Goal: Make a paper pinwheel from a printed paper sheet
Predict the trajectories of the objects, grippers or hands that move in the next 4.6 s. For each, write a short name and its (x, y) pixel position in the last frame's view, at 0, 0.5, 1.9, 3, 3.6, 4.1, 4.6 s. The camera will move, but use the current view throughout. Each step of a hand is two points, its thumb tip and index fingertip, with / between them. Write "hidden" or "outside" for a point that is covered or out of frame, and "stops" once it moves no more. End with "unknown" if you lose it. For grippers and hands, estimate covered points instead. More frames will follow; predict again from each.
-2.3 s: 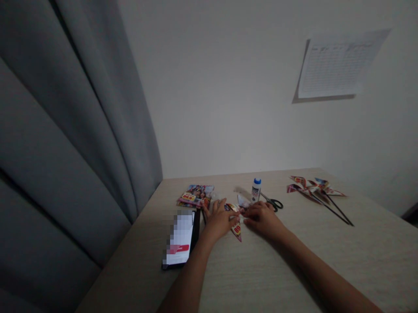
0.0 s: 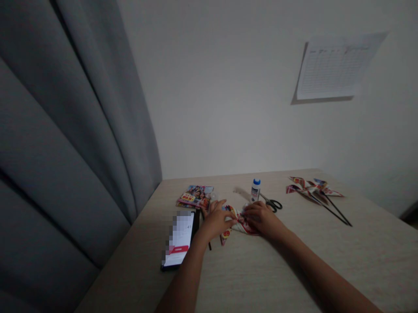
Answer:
white glue bottle with blue cap: (256, 190) (256, 190) (256, 190) (256, 190) (258, 192) (257, 194) (253, 200)
left hand: (235, 222)/(235, 219) (234, 218)/(237, 216) (234, 219)/(238, 213) (236, 218)/(234, 205) (230, 218)/(229, 205) (232, 220)/(230, 207) (239, 221)/(236, 206)
right hand: (248, 219)/(242, 215) (248, 219)/(244, 218) (248, 219)/(244, 218) (257, 202)/(252, 192) (265, 203)/(252, 191) (262, 202)/(254, 188) (251, 204)/(252, 203)

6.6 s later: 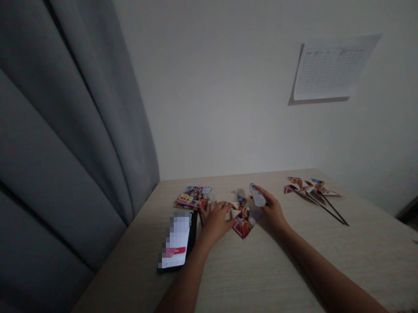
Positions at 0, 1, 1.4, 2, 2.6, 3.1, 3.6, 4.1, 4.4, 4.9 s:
right hand: (256, 201)/(255, 187) (259, 200)/(249, 193) (257, 202)/(249, 193) (254, 201)/(252, 201) (247, 212)/(245, 209) (242, 230)/(240, 219) (242, 233)/(241, 220) (247, 221)/(241, 216) (247, 216)/(245, 217) (248, 213)/(242, 210)

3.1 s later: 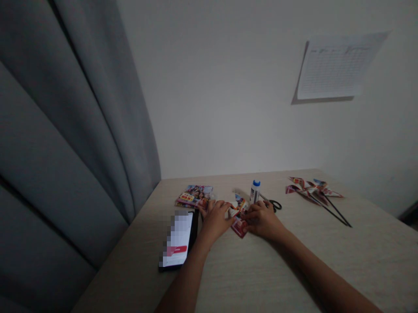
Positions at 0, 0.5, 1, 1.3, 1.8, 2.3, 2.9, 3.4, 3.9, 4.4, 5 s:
right hand: (243, 230)/(241, 219) (243, 232)/(242, 219) (248, 220)/(242, 216) (248, 216)/(246, 217) (249, 213)/(243, 209) (247, 213)/(244, 214) stops

